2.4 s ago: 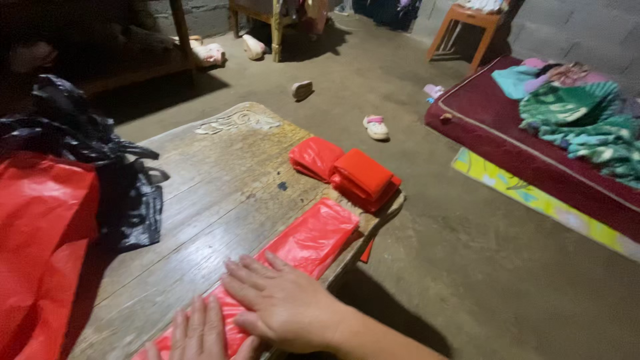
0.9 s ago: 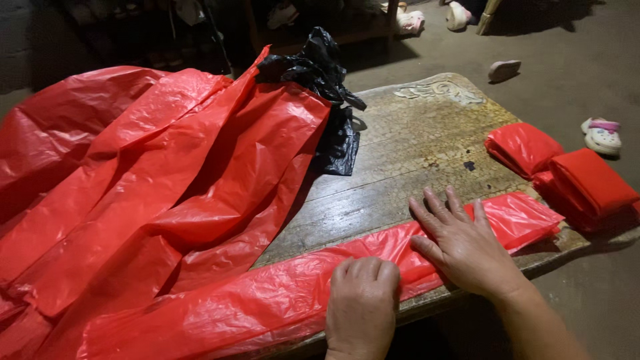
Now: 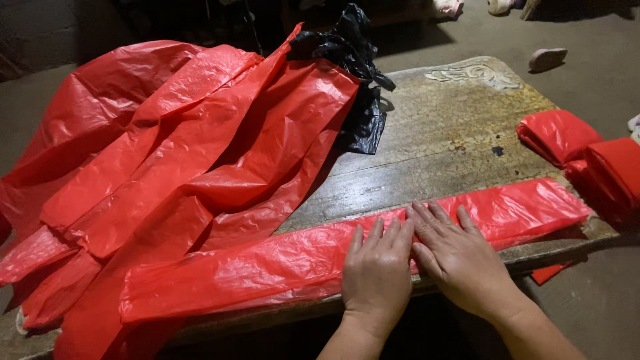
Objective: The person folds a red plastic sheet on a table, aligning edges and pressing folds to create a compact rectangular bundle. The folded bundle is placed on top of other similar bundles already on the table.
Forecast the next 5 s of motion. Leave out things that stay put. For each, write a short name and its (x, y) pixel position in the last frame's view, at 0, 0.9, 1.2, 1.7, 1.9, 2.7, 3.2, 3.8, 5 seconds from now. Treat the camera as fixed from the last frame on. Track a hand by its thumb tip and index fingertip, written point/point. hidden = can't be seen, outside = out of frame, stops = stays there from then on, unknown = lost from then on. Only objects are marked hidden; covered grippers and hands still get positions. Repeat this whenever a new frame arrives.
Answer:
red plastic sheet: (355, 245) (364, 255) (366, 254) (358, 250) (356, 253) (368, 247) (368, 246) (370, 244) (395, 254)
left hand: (406, 251)/(406, 220) (253, 320)/(246, 292) (306, 289)/(296, 250) (286, 293)/(295, 273) (289, 297)/(296, 281) (374, 254)/(363, 210) (375, 259)/(364, 210) (375, 259)/(367, 213) (100, 334)/(100, 320)
right hand: (416, 252)/(413, 213) (401, 270)/(397, 216) (392, 268)/(383, 228) (428, 257)/(414, 244) (430, 261)/(419, 252) (503, 239)/(506, 201) (538, 230)/(549, 201) (534, 237)/(556, 199) (435, 238)/(438, 194)

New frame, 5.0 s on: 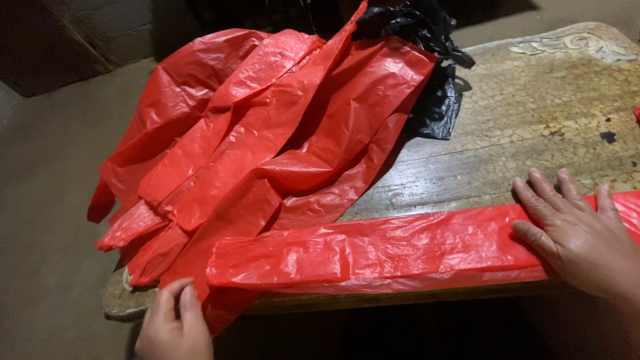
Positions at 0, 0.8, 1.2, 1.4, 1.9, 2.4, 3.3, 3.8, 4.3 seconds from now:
left hand: (191, 292)/(190, 281) (214, 279)/(208, 271) (201, 284)/(198, 278) (193, 283)/(191, 282) (198, 298)/(190, 269) (223, 240)/(209, 255) (346, 266)/(335, 223) (191, 305)/(176, 271) (223, 252)/(211, 256)
right hand: (516, 231)/(523, 182) (513, 237)/(516, 186) (511, 236)/(516, 185) (511, 236)/(515, 186) (509, 233)/(512, 183) (510, 234)/(513, 185) (512, 240)/(503, 201) (507, 229)/(510, 185) (518, 244)/(507, 214)

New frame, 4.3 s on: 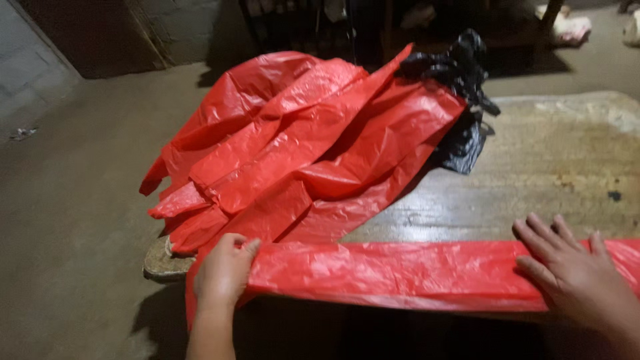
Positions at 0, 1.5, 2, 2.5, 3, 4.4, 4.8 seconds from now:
red plastic sheet: (465, 274) (458, 246) (471, 249) (474, 245) (475, 246) (463, 251) (468, 246)
left hand: (252, 239)/(239, 241) (276, 230)/(276, 235) (269, 250)/(259, 241) (265, 253)/(253, 243) (261, 252)/(253, 246) (417, 261)/(411, 221) (425, 274)/(426, 234)
right hand: (524, 279)/(516, 250) (303, 300)/(276, 269) (302, 302)/(283, 260) (302, 303)/(282, 261) (310, 277)/(307, 254) (531, 237)/(528, 191) (550, 271)/(553, 227)

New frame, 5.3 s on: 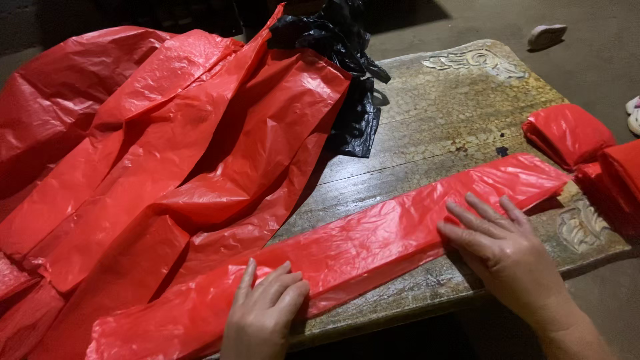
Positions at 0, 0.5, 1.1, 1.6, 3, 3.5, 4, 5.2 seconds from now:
red plastic sheet: (352, 252) (355, 256) (357, 258) (320, 278) (410, 159) (437, 238) (492, 256) (467, 243)
left hand: (295, 299)/(300, 285) (339, 267)/(335, 232) (376, 296)/(366, 244) (372, 342)/(373, 311) (395, 149)/(396, 127) (405, 177)/(385, 151) (468, 258)/(500, 228) (451, 221)/(451, 201)
right hand: (450, 249)/(443, 222) (425, 247)/(420, 204) (532, 210)/(536, 177) (506, 214)/(530, 176) outside (479, 276)/(479, 215) (547, 245)/(517, 214) (501, 267)/(496, 244)

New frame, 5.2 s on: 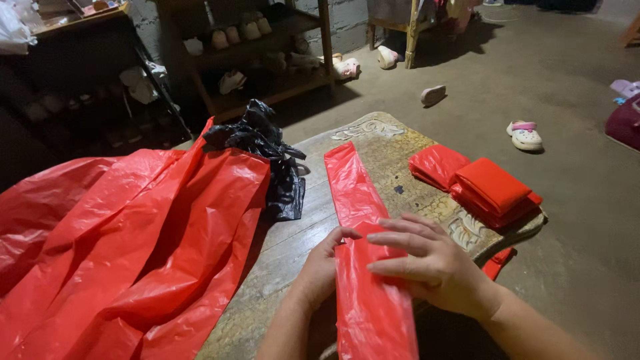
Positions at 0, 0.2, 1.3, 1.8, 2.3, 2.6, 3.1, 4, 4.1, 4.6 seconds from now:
red plastic sheet: (372, 270) (370, 204) (358, 179) (360, 206) (363, 214) (359, 214) (370, 216) (330, 249) (316, 255) (305, 243)
left hand: (364, 256)/(362, 239) (359, 256)/(357, 235) (349, 246)/(331, 201) (346, 243)/(323, 202) (361, 248)/(330, 201) (355, 243)/(324, 200) (352, 243)/(325, 207) (295, 271)/(285, 233) (273, 275)/(260, 236) (311, 301)/(284, 244)
right hand: (392, 280)/(373, 264) (382, 213)/(372, 208) (379, 239)/(375, 214) (370, 256)/(389, 199) (378, 252)/(389, 206) (373, 259)/(380, 211) (379, 248)/(374, 237) (372, 271)/(361, 257) (378, 262)/(364, 256) (360, 187)/(365, 175)

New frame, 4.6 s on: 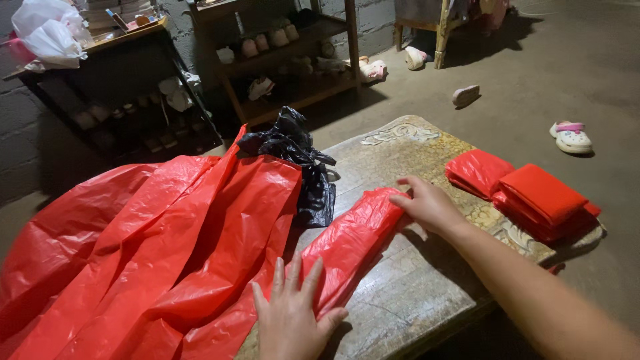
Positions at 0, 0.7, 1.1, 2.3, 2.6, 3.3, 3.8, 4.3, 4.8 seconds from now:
red plastic sheet: (338, 252) (339, 257) (343, 259) (379, 274) (393, 272) (417, 247) (394, 237) (393, 235) (395, 244)
left hand: (346, 313)/(318, 253) (352, 321)/(331, 271) (346, 323)/(328, 275) (351, 313)/(325, 279) (362, 315)/(334, 278) (424, 337)/(376, 263) (405, 304)/(363, 255) (387, 292)/(361, 268) (403, 304)/(409, 286)
right hand: (395, 195)/(400, 182) (357, 233)/(343, 211) (381, 207)/(377, 190) (449, 269)/(446, 260) (434, 357)/(427, 328) (471, 294)/(455, 262) (453, 285)/(459, 245) (447, 298)/(442, 285) (467, 287)/(461, 257)

